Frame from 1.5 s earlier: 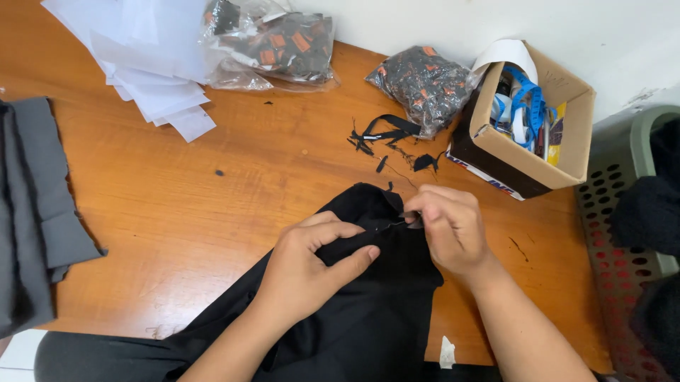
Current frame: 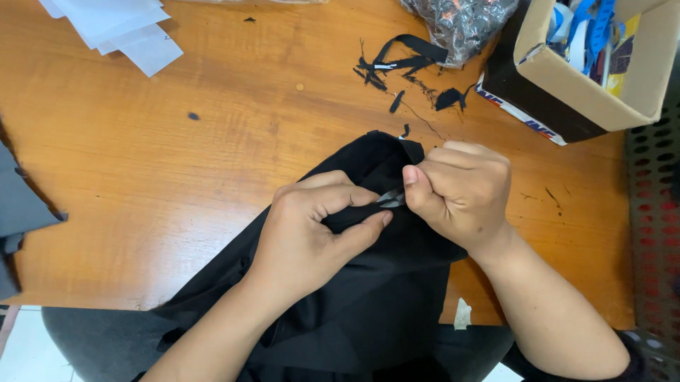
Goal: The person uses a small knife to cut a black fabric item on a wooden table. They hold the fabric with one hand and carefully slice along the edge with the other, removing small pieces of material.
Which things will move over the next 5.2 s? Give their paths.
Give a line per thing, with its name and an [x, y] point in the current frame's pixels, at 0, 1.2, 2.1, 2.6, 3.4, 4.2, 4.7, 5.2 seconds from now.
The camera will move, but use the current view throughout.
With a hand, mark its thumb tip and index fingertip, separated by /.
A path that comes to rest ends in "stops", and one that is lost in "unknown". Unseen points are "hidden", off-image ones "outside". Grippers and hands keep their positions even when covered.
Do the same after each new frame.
small metal thread snips: [395, 197] [386, 204] [394, 201] [386, 203] [387, 203] [382, 206] [378, 207] [382, 199]
left hand: [388, 216]/[385, 207] [388, 217]/[387, 208] [382, 220]/[372, 205] [383, 219]/[373, 206] [383, 220]/[373, 208] stops
right hand: [409, 163]/[427, 200] [402, 168]/[418, 204] [405, 164]/[430, 205] [397, 166]/[423, 205] [400, 165]/[428, 207] [397, 165]/[429, 207] [393, 167]/[413, 210] [399, 166]/[419, 206]

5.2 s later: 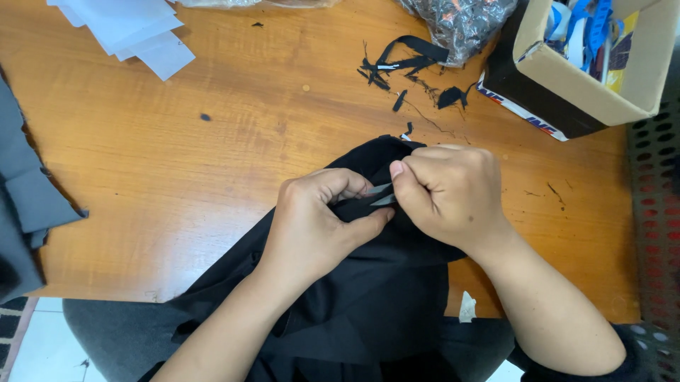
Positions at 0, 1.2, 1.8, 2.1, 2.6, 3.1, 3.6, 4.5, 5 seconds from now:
black fabric garment: [357, 284] [376, 277] [377, 280] [381, 274] [383, 275] stops
small metal thread snips: [386, 193] [452, 193] [460, 191] [465, 203] [477, 203] [461, 210] [458, 192] [419, 217] [422, 220]
left hand: [389, 213]/[376, 207] [383, 241]/[332, 182] [371, 255]/[357, 216] [350, 219]/[349, 215] [401, 240]/[404, 204] [388, 243]/[404, 213] [397, 242]/[397, 217] [396, 243]/[394, 224] [398, 246]/[398, 224]
right hand: [401, 161]/[421, 200] [443, 163]/[426, 185] [436, 162]/[429, 179] [427, 186]/[427, 200] [437, 187]/[433, 200] [419, 194]/[422, 207] [490, 161]/[458, 185] [424, 176]/[439, 208] [424, 174]/[453, 212]

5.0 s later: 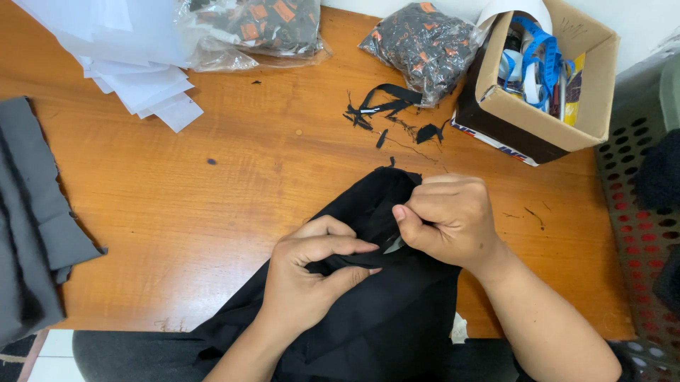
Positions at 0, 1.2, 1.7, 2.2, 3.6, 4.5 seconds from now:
small metal thread snips: [397, 243] [392, 245] [390, 245] [392, 248] [386, 251] [384, 254]
right hand: [396, 203]/[425, 235] [390, 205]/[424, 235] [387, 204]/[428, 235] [389, 208]/[430, 235] [385, 209]/[426, 240] [385, 212]/[422, 244]

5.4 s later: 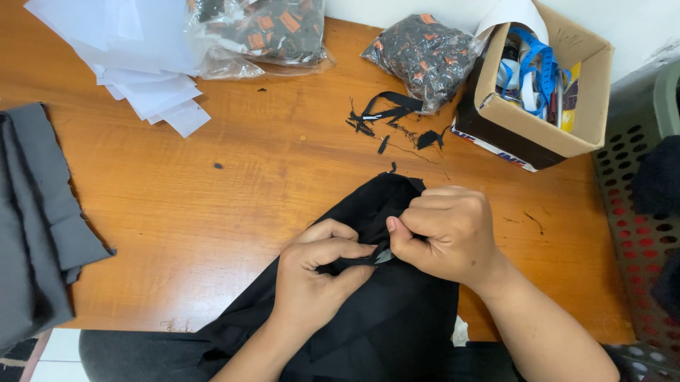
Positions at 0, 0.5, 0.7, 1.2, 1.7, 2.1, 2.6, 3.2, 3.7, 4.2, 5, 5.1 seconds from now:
small metal thread snips: [386, 255] [382, 254] [381, 255] [383, 253] [382, 252] [382, 252] [382, 252] [377, 253] [373, 251] [368, 253] [364, 253] [369, 248]
left hand: [376, 260]/[379, 252] [374, 261]/[377, 251] [373, 262]/[376, 250] [372, 259]/[375, 246] [372, 258]/[377, 245] [372, 258]/[377, 245] [370, 258]/[373, 247] [370, 258]/[375, 248] [371, 257]/[372, 247] [374, 258]/[372, 250] [370, 259]/[370, 249] [373, 265]/[357, 224]
right hand: [391, 213]/[431, 245] [390, 213]/[421, 248] [388, 213]/[422, 248] [402, 209]/[429, 250] [401, 210]/[431, 251] [398, 210]/[428, 247] [401, 209]/[429, 249] [393, 214]/[422, 250] [390, 211]/[421, 247] [382, 214]/[411, 250] [378, 214]/[406, 251] [384, 210]/[414, 249]

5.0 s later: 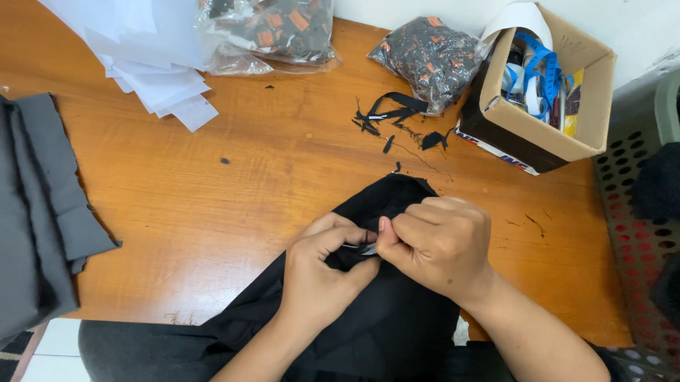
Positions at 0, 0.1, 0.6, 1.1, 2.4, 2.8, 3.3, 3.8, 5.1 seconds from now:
small metal thread snips: [371, 248] [376, 244] [387, 250] [384, 256] [384, 253] [379, 255] stops
left hand: [375, 255]/[376, 245] [378, 261]/[364, 220] [375, 276]/[353, 238] [379, 274]/[362, 250] [383, 270]/[369, 258] [382, 267]/[368, 258] [379, 267]/[367, 256] [379, 273]/[356, 244] [365, 278]/[364, 267]
right hand: [385, 210]/[412, 248] [391, 207]/[420, 246] [398, 212]/[419, 246] [399, 216]/[427, 252] [393, 212]/[429, 251] [390, 214]/[423, 255] [391, 215]/[422, 256] [390, 219]/[421, 256] [387, 220]/[407, 249]

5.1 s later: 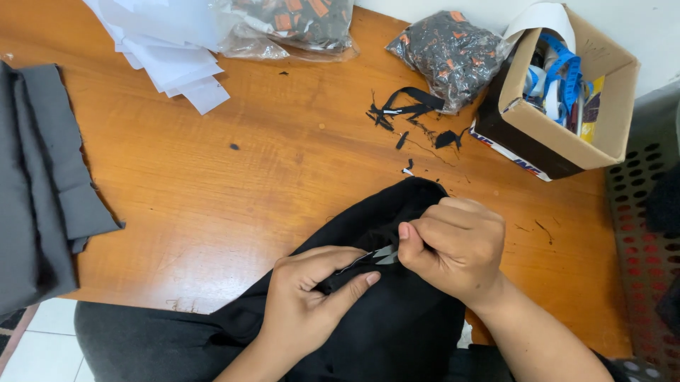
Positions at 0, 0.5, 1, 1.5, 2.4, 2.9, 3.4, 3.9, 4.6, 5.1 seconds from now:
small metal thread snips: [388, 255] [386, 254] [385, 258] [380, 258] [381, 261] [375, 266] [374, 271] [373, 271] [408, 247] [402, 270]
left hand: [376, 275]/[376, 265] [376, 274]/[379, 264] [377, 273]/[378, 262] [378, 275]/[379, 262] [383, 280]/[383, 267] [385, 282]/[384, 268] [387, 287]/[381, 281] [387, 287]/[374, 285] [383, 283]/[379, 282] [390, 279]/[376, 294]
right hand: [405, 218]/[421, 248] [405, 218]/[418, 248] [402, 226]/[419, 251] [393, 223]/[411, 252] [392, 220]/[418, 254] [383, 226]/[407, 257] [383, 232]/[406, 259] [381, 233]/[415, 263] [410, 217]/[405, 242] [362, 262]/[362, 268]

